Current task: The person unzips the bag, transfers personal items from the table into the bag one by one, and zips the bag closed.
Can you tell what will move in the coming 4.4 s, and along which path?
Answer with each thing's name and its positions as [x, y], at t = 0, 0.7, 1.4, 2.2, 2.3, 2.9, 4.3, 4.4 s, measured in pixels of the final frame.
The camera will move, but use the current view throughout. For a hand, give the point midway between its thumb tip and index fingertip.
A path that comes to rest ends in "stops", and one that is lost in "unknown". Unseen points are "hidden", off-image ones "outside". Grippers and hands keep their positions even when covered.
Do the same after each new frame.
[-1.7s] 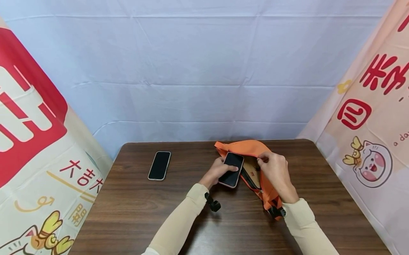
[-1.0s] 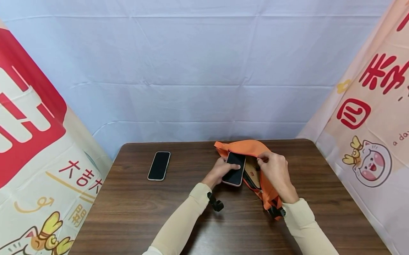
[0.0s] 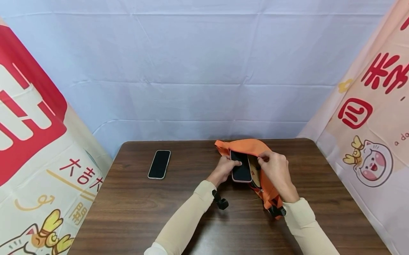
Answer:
smartphone in pink case: [241, 166] [245, 165] [248, 165] [250, 164] [250, 164] [251, 165] [255, 164] [255, 164]
left hand: [246, 161] [246, 160] [247, 159] [249, 158] [249, 158] [251, 158] [256, 155] [256, 156]

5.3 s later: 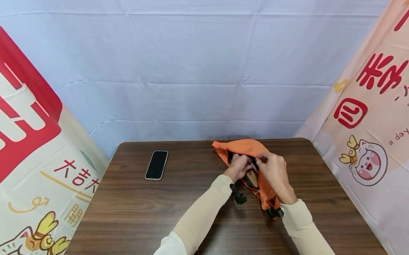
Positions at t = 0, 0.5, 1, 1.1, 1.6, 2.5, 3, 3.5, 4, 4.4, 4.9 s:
left hand: [253, 157] [254, 158] [256, 159] [256, 159] [253, 159] [248, 159] [245, 160] [244, 159] [240, 157] [235, 154] [228, 151]

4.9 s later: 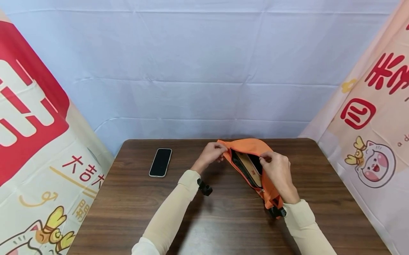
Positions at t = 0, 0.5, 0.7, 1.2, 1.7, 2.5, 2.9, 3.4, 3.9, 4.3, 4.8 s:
left hand: [232, 150] [226, 147] [224, 147] [218, 145] [213, 142] [207, 141] [205, 140] [201, 139] [198, 138] [195, 137] [192, 137]

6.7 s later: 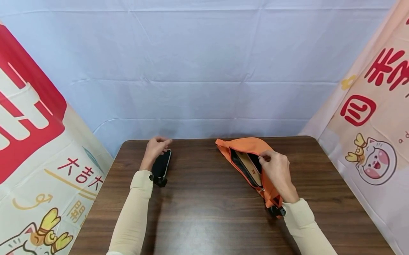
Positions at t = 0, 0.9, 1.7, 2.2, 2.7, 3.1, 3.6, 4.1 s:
left hand: [175, 141] [169, 146] [163, 150] [163, 154] [166, 159] stops

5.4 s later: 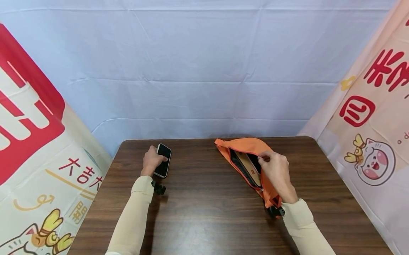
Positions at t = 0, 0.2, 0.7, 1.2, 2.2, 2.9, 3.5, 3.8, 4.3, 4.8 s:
smartphone in white case: [162, 161] [162, 161] [164, 160] [164, 159] [169, 154] [171, 154] [176, 155] [178, 155] [179, 155] [182, 155]
left hand: [166, 155] [167, 155] [169, 155] [168, 152] [174, 147] [177, 147] [182, 147] [184, 148] [186, 147] [189, 147]

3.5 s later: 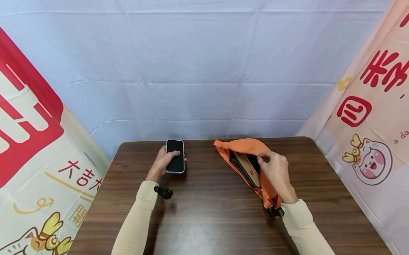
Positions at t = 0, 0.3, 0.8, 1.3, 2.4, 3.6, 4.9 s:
smartphone in white case: [175, 157] [178, 156] [179, 156] [181, 156] [189, 156] [199, 157] [208, 158]
left hand: [181, 149] [183, 149] [185, 149] [188, 149] [197, 149] [207, 150] [216, 150]

